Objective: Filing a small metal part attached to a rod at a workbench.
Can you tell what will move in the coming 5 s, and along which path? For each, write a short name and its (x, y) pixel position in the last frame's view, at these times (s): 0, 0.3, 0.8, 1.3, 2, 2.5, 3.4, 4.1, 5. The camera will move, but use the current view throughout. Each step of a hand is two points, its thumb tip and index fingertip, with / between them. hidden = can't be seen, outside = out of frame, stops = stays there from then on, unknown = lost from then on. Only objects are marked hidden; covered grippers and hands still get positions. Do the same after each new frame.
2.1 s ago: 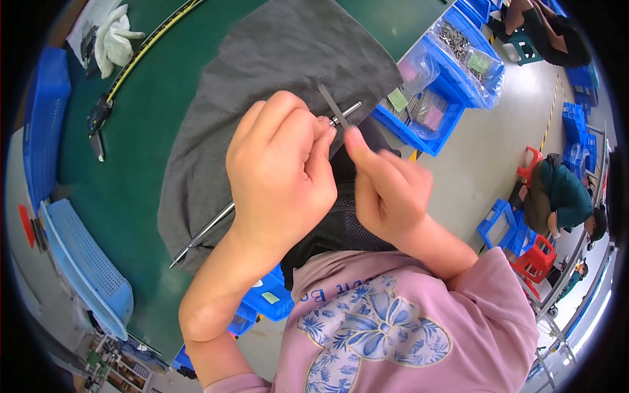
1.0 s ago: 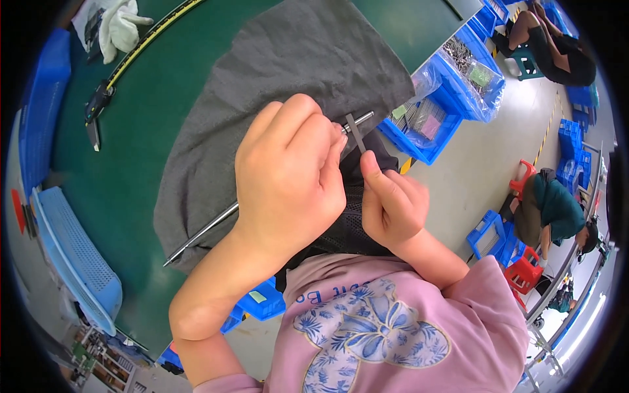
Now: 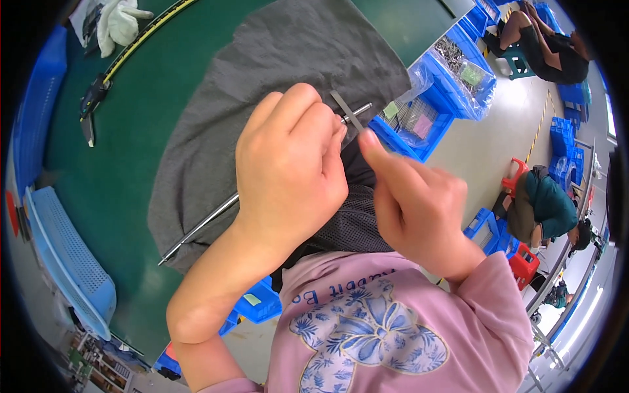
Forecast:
flat metal hand file: (348, 112) (351, 120) (334, 101) (342, 118) (334, 106) (329, 98) (328, 107) (331, 103) (330, 101)
left hand: (333, 132)/(326, 138) (330, 133)/(323, 139) (329, 135)/(325, 136) (325, 134)/(321, 138) (323, 131)/(319, 135) (322, 131)/(319, 135) (319, 135)/(314, 139) (324, 135)/(320, 139) (324, 134)/(321, 136)
right hand: (386, 184)/(365, 139) (392, 184)/(366, 143) (382, 176)/(356, 131) (383, 187)/(360, 141) (381, 181)/(356, 134) (377, 175)/(353, 128) (352, 165)/(338, 133) (358, 170)/(348, 130) (383, 178)/(356, 133)

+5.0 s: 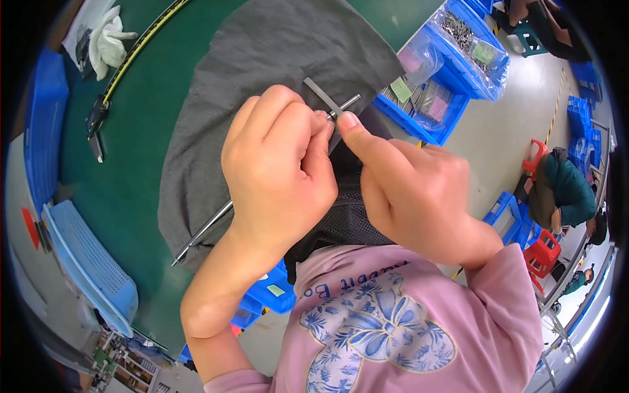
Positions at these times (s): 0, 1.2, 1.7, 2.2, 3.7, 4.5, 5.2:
flat metal hand file: (323, 96) (350, 143) (336, 118) (321, 89) (354, 132) (345, 128) (299, 75)
left hand: (320, 131)/(315, 134) (315, 137)/(308, 144) (317, 132)/(310, 139) (321, 132)/(316, 136) (321, 133)/(316, 136) (319, 133)/(313, 140) (317, 129)/(311, 135)
right hand: (387, 171)/(352, 127) (383, 185)/(368, 155) (381, 179)/(351, 135) (367, 168)/(340, 122) (391, 181)/(361, 142) (370, 173)/(348, 134) (361, 152)/(329, 108)

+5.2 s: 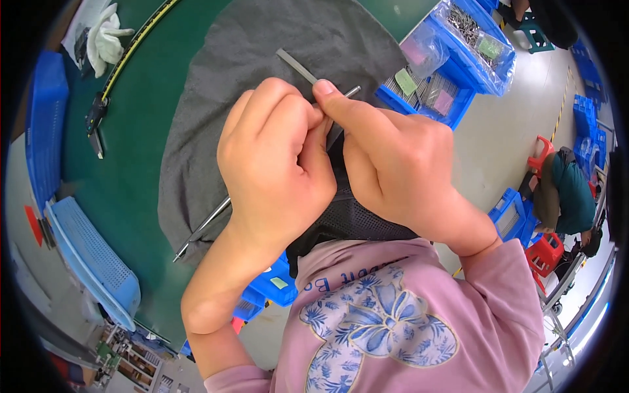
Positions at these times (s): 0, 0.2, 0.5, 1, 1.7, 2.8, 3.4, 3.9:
long steel rod with small metal fitting: (224, 204) (227, 204) (225, 206) (221, 209) (224, 206) (219, 211) (214, 212) (211, 212)
flat metal hand file: (299, 67) (332, 100) (338, 115) (418, 107) (307, 83) (392, 68) (373, 62) (367, 59)
dark gray cloth: (268, 69) (268, 69) (268, 69) (268, 69) (256, 79) (257, 86) stops
left hand: (318, 122)/(311, 128) (320, 120)/(313, 126) (316, 123)/(308, 130) (313, 125)/(304, 136) (318, 125)/(311, 129) (318, 137)/(316, 135) stops
right hand: (363, 146)/(330, 101) (383, 155)/(351, 114) (367, 165)/(345, 130) (400, 144)/(416, 105) (327, 109)/(332, 102) (362, 116)/(356, 100) (358, 112)/(355, 98) (358, 107)/(355, 97)

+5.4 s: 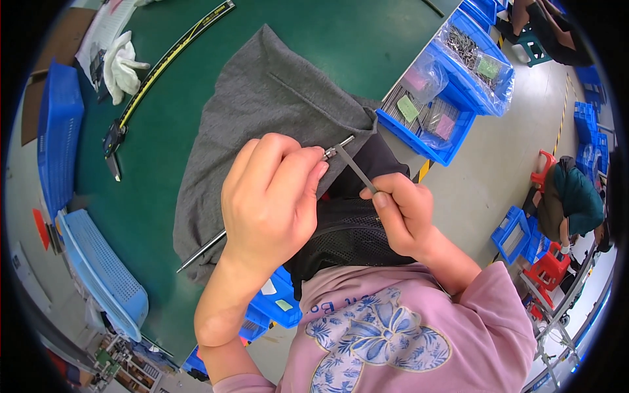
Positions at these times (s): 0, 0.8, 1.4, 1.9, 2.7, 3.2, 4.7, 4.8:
flat metal hand file: (357, 170) (355, 173) (332, 151) (341, 156) (342, 156) (339, 150) (322, 139) (340, 159)
right hand: (372, 195)/(365, 192) (371, 196)/(366, 193) (356, 186)/(351, 178) (356, 188)/(356, 181) (360, 185)/(356, 179) (365, 181)/(358, 177) (352, 175)/(346, 170) (360, 180)/(355, 176)

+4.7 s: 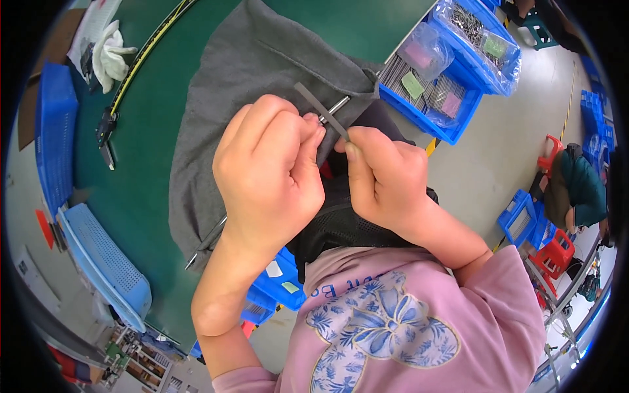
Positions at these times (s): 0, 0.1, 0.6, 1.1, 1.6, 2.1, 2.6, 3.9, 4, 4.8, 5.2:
flat metal hand file: (323, 112) (343, 132) (331, 95) (434, 28) (331, 108) (336, 114) (327, 108) (319, 101) (330, 111) (336, 122) (317, 107)
dark gray cloth: (254, 87) (254, 87) (255, 92) (268, 88) stops
right hand: (356, 149)/(350, 145) (365, 155)/(359, 150) (334, 130)/(345, 122) (412, 75)/(417, 81) (353, 139)/(355, 148) (354, 139)/(368, 158) (353, 144)/(363, 163) (347, 134)/(360, 156) (350, 147)/(363, 167) (347, 148)/(357, 163) (338, 141)/(350, 154)

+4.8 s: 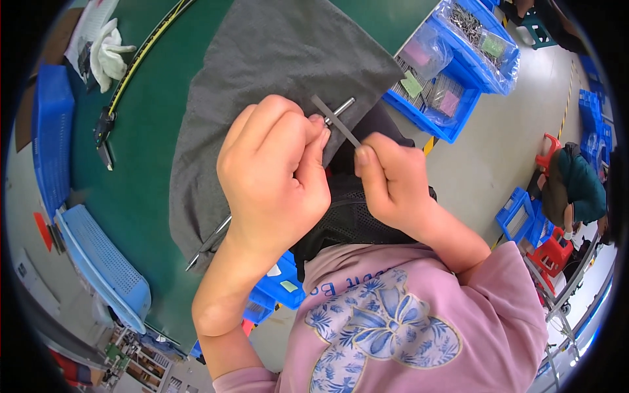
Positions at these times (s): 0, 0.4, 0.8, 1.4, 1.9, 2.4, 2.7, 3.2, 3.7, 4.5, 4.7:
flat metal hand file: (337, 122) (317, 107) (334, 123) (344, 132) (328, 114) (321, 105) (318, 99) (393, 114) (343, 125) (327, 102) (328, 108)
right hand: (348, 149)/(358, 163) (339, 142)/(351, 154) (351, 152)/(362, 167) (364, 165)/(361, 173) (347, 157)/(354, 165) (341, 149)/(351, 159) (342, 147)/(350, 157) (416, 163)/(407, 132) (383, 177)/(360, 146) (369, 168)/(343, 131) (370, 171)/(347, 137)

